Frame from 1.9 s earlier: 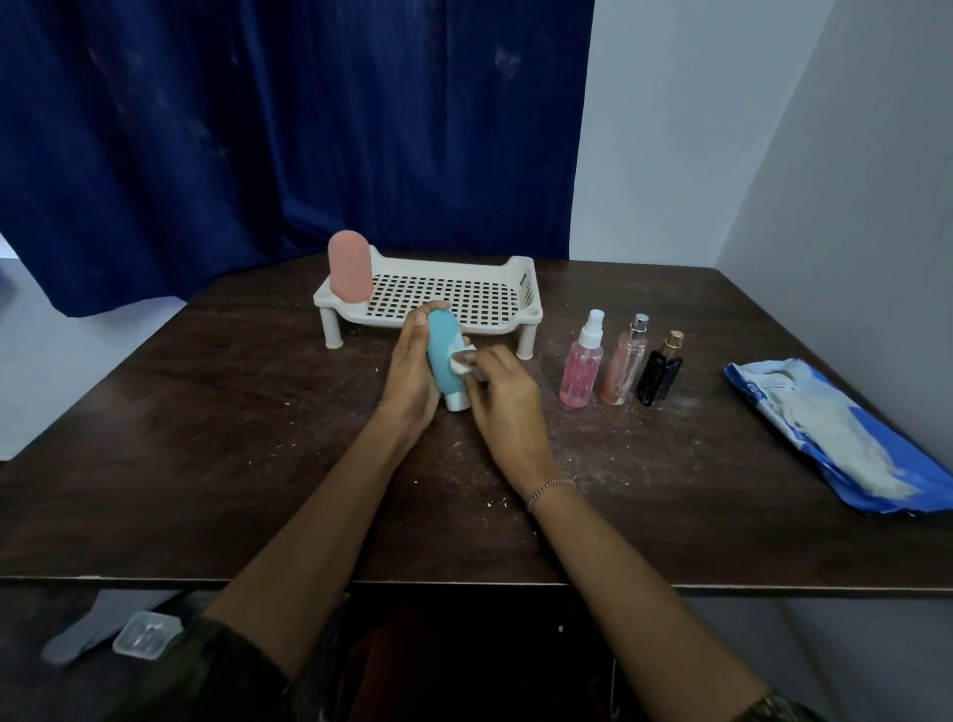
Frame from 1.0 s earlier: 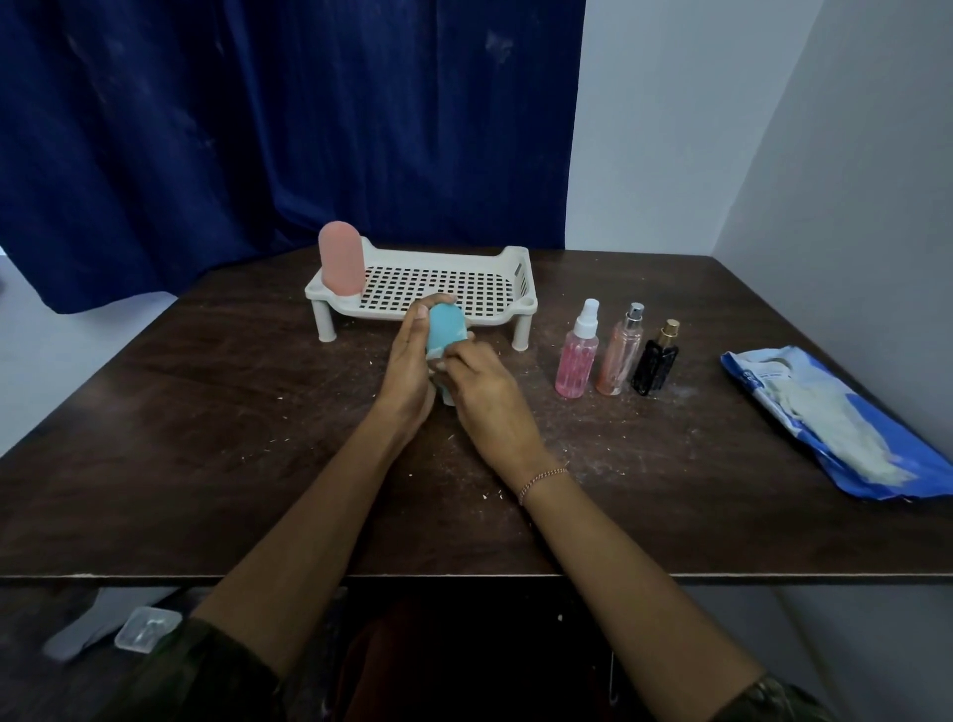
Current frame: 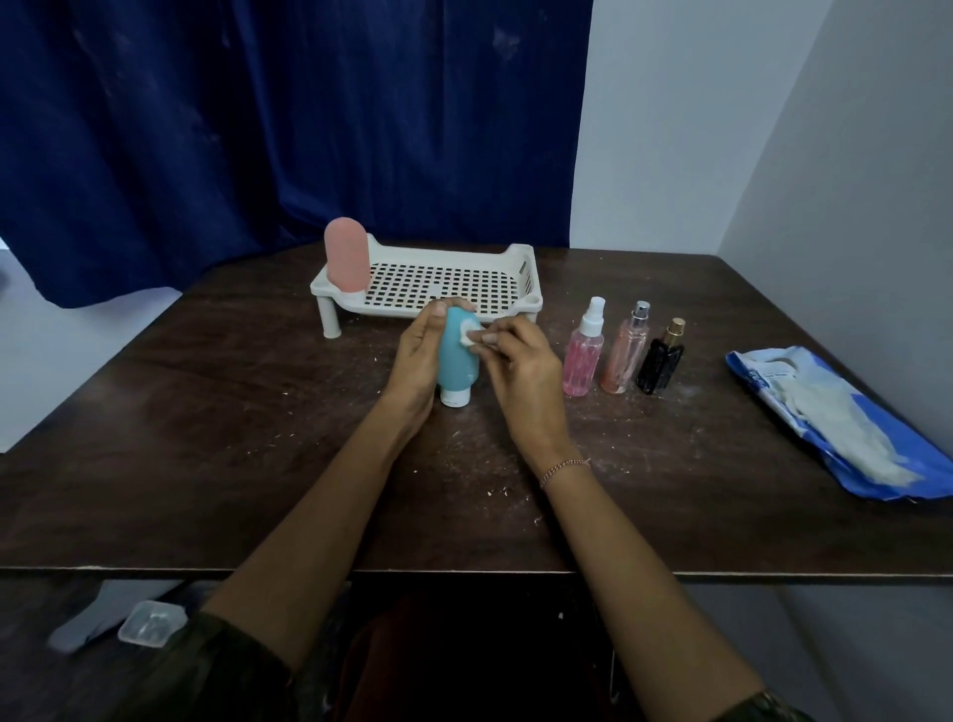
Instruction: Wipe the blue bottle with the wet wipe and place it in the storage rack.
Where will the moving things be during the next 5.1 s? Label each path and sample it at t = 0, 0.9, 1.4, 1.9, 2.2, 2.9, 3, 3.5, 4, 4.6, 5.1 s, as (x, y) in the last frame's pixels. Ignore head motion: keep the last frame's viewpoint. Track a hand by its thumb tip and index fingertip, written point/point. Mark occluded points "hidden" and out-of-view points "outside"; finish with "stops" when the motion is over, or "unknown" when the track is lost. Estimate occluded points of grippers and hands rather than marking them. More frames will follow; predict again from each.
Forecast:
blue squeeze bottle: (457, 356) (438, 347) (440, 350) (436, 353) (433, 358) (432, 359) (433, 359) (435, 357) (441, 364) stops
white wet wipe: (469, 332) (456, 382) (471, 364) (461, 368) (451, 368) (453, 363) (460, 365) (453, 363) (453, 358) (456, 349) (455, 359)
left hand: (442, 306)/(471, 313) (410, 297)/(438, 300) (409, 300)/(434, 304) (409, 316)/(418, 318) (419, 303)/(424, 315) (405, 304)/(419, 313) (405, 303)/(418, 310) (411, 307)/(432, 316) (425, 312)/(440, 320) (430, 317)/(441, 327) (436, 319)/(442, 331)
right hand: (478, 344)/(481, 337) (456, 389)/(459, 378) (468, 364)/(473, 350) (454, 370)/(454, 352) (447, 375)/(447, 351) (455, 368)/(454, 351) (458, 367)/(460, 350) (458, 365)/(457, 352) (453, 368)/(454, 361) (458, 358)/(461, 352) (453, 361)/(456, 346)

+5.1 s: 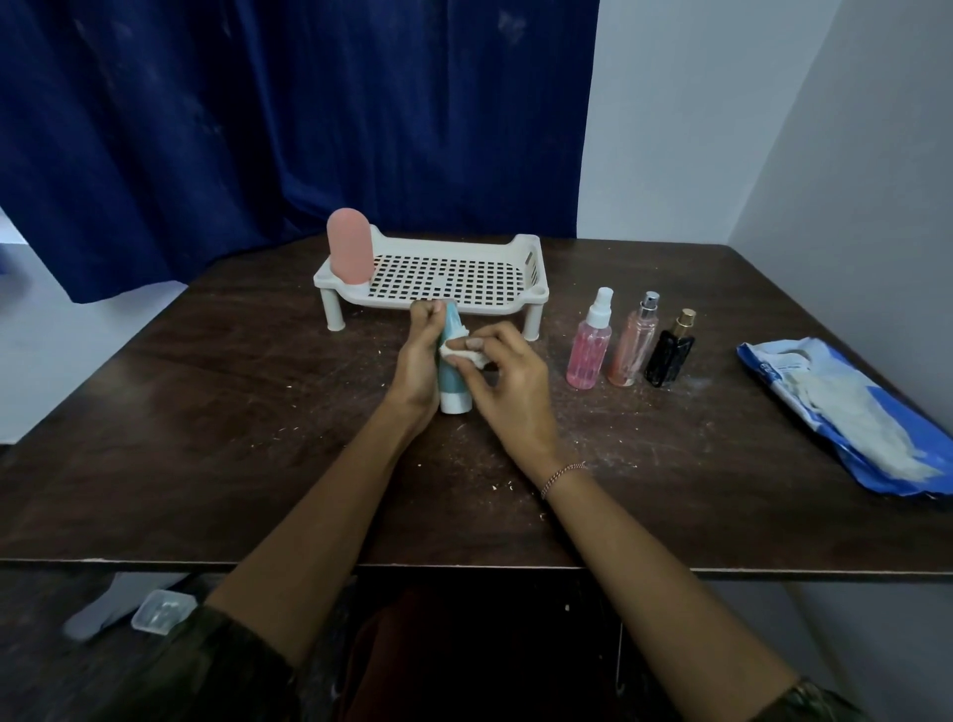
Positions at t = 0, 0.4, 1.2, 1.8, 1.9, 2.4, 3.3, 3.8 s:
blue squeeze bottle: (451, 360) (450, 360) (460, 369) (464, 368) (467, 370) (467, 368) (463, 361) (459, 360)
white wet wipe: (460, 351) (463, 348) (462, 341) (466, 328) (485, 324) (484, 324) (494, 332) (475, 333)
left hand: (441, 311)/(446, 323) (441, 313)/(445, 325) (464, 313)/(481, 316) (476, 319)/(487, 324) (473, 312)/(481, 324) (462, 301)/(477, 317) (460, 303)/(469, 319) (450, 307)/(454, 320)
right hand: (457, 353)/(461, 339) (460, 357)/(460, 343) (468, 345)/(469, 325) (482, 333)/(479, 318) (501, 324)/(496, 313) (499, 323)/(495, 311) (485, 334)/(491, 313) (481, 346)/(477, 323)

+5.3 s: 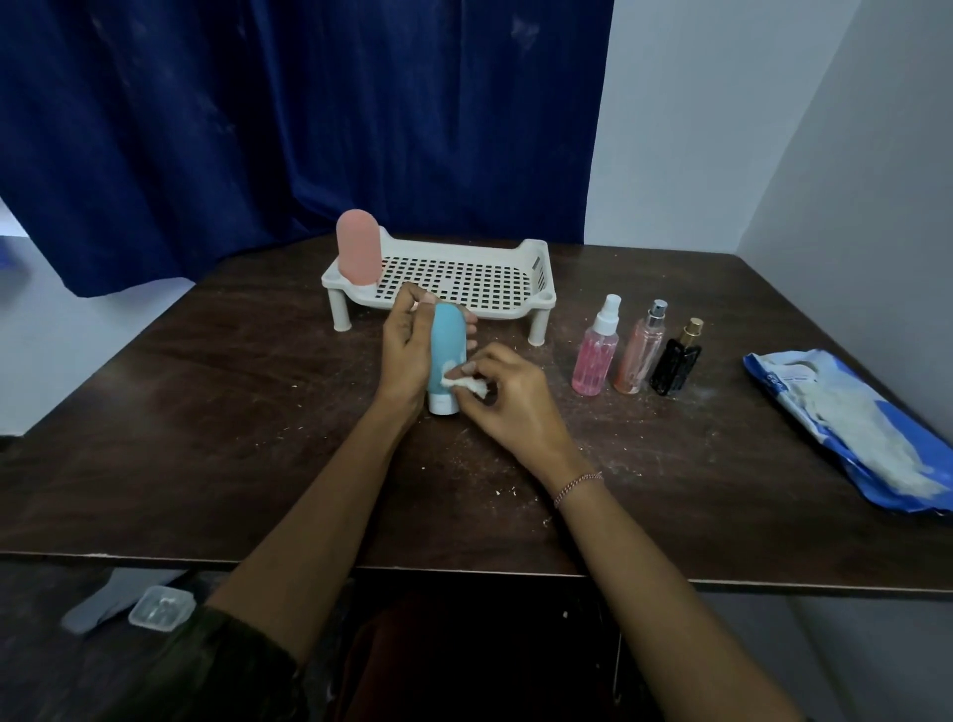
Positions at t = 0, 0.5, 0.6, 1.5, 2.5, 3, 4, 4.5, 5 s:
blue squeeze bottle: (445, 357) (440, 353) (443, 353) (448, 357) (442, 358) (476, 359) (477, 353) (485, 342) (451, 329)
white wet wipe: (463, 381) (454, 398) (460, 390) (457, 399) (458, 394) (489, 350) (508, 335) (528, 335) (488, 344)
left hand: (431, 296)/(439, 309) (421, 291)/(431, 308) (422, 292)/(431, 309) (435, 293)/(446, 312) (432, 299)/(454, 316) (462, 309)/(488, 320) (486, 359)/(490, 321) (513, 353)/(504, 316) (433, 292)/(456, 296)
right hand: (460, 383)/(456, 368) (451, 402)/(444, 387) (454, 391)/(451, 376) (457, 402)/(450, 387) (453, 398)/(447, 383) (477, 350)/(483, 333) (508, 340)/(513, 322) (521, 332)/(522, 317) (483, 354)/(487, 335)

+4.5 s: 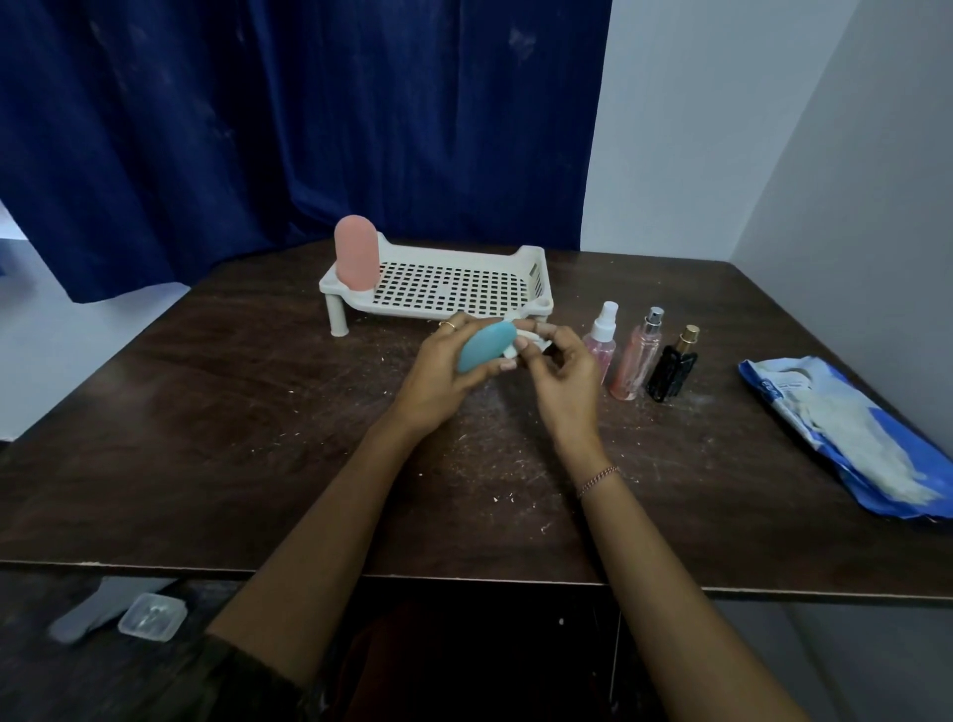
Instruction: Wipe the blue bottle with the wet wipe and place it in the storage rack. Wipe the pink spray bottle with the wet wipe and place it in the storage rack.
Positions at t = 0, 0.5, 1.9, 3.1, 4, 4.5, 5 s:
blue squeeze bottle: (482, 348) (448, 335) (448, 296) (397, 258) stops
white wet wipe: (526, 341) (485, 350) (468, 392) stops
pink spray bottle: (600, 350) (600, 350) (600, 350) (600, 350) (600, 350) (574, 348) (468, 312)
left hand: (510, 359)/(501, 322) (431, 298)/(454, 302) (444, 290)/(424, 269) (392, 294)/(387, 272) (549, 283)/(552, 254) (570, 324)/(569, 280) (471, 292)/(456, 255)
right hand: (519, 339)/(519, 324) (480, 360)/(485, 341) (449, 305)/(468, 290) (411, 282)/(428, 252) (595, 290)/(590, 279) (595, 312)/(578, 284) (485, 355)/(483, 343)

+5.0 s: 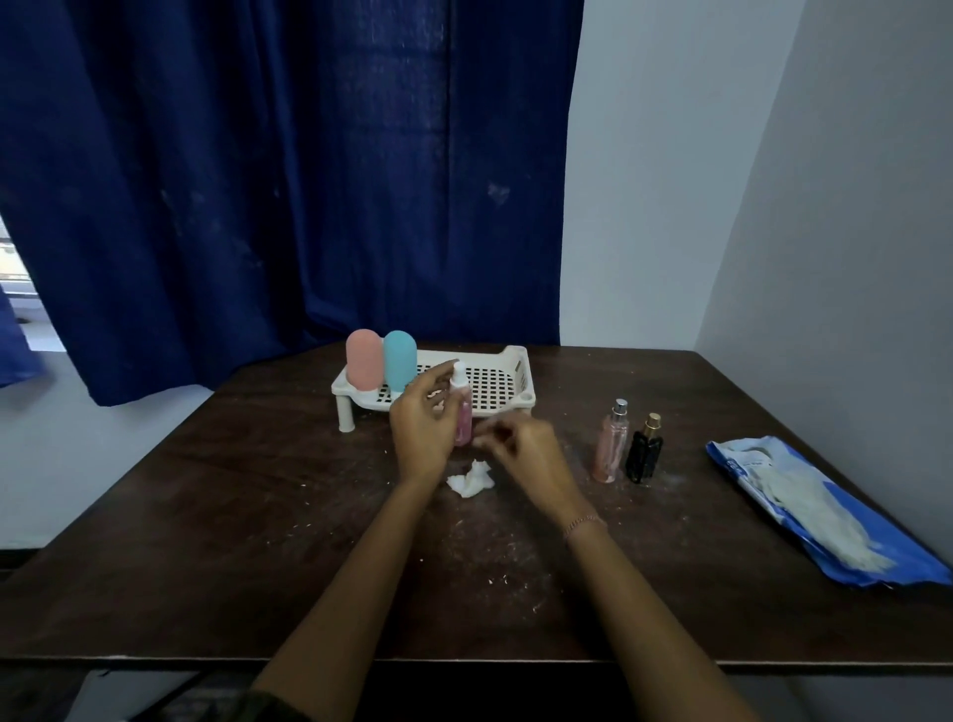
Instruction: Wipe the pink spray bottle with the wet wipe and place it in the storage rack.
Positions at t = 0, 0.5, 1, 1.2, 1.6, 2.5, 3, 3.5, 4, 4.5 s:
white wet wipe: (471, 479) (497, 442) (470, 416) (455, 425) (456, 449) (458, 468) (444, 420) (449, 470) (450, 468) (445, 427)
pink spray bottle: (460, 408) (452, 433) (460, 444) (458, 444) (456, 439) (448, 435) (451, 443) stops
left hand: (462, 391)/(449, 361) (441, 405)/(426, 383) (454, 410)/(444, 390) (451, 409)/(441, 393) (451, 407)/(439, 392) (437, 407)/(425, 395) (436, 410)/(431, 394) (430, 407)/(434, 379) stops
right hand: (476, 445)/(475, 434) (491, 442)/(493, 424) (473, 429)/(470, 415) (464, 434)/(462, 417) (466, 449)/(462, 435) (467, 478)/(459, 466) (458, 426)/(452, 414) (464, 471)/(454, 459) (464, 477)/(453, 465) (466, 425)/(455, 414)

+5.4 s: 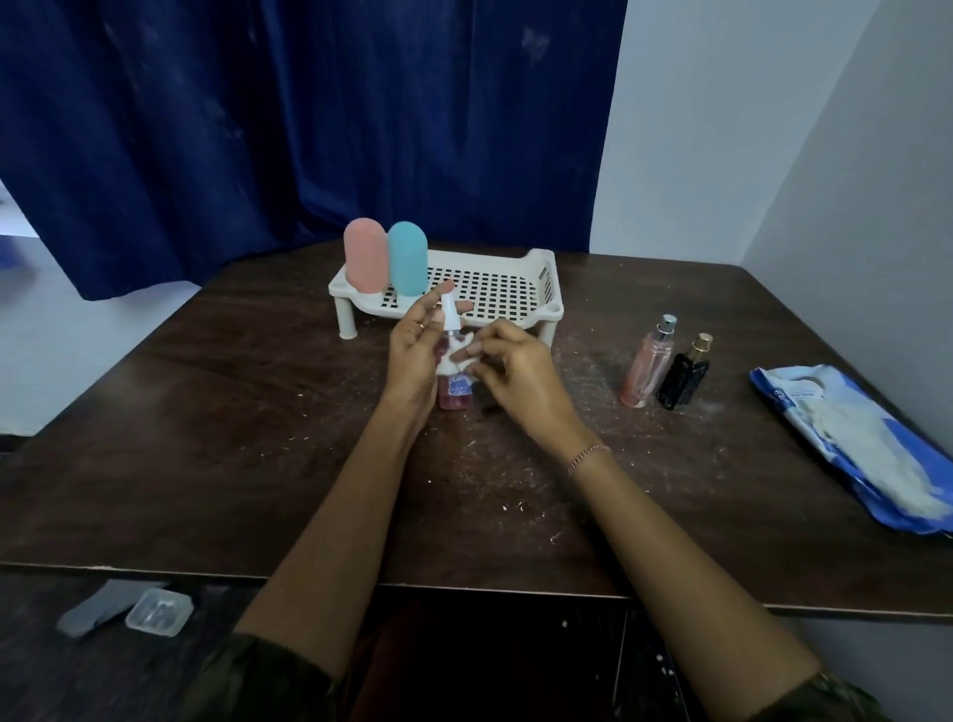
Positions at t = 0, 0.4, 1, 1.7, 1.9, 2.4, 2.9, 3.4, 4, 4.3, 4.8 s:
white wet wipe: (454, 360) (454, 400) (450, 374) (448, 356) (450, 411) (447, 336) (438, 379) (442, 380) (449, 372) (482, 352) (498, 347)
pink spray bottle: (454, 359) (451, 358) (441, 361) (443, 362) (439, 361) (440, 361) (417, 354) (428, 355) (433, 357) (470, 378) (477, 370)
left hand: (438, 314)/(451, 287) (450, 307)/(450, 287) (437, 308)/(438, 289) (430, 310)/(437, 289) (428, 311)/(436, 289) (434, 308)/(440, 294) (397, 308)/(401, 292) (416, 311)/(440, 321) (417, 319)/(428, 322) (466, 333)/(477, 328) (484, 339)/(491, 322)
right hand: (473, 364)/(462, 349) (470, 403)/(454, 390) (460, 391)/(450, 375) (461, 364)/(451, 349) (464, 415)/(449, 399) (459, 338)/(457, 324) (449, 399)/(446, 372) (446, 389)/(448, 365) (458, 374)/(455, 351) (490, 353)/(491, 333) (506, 352)/(512, 334)

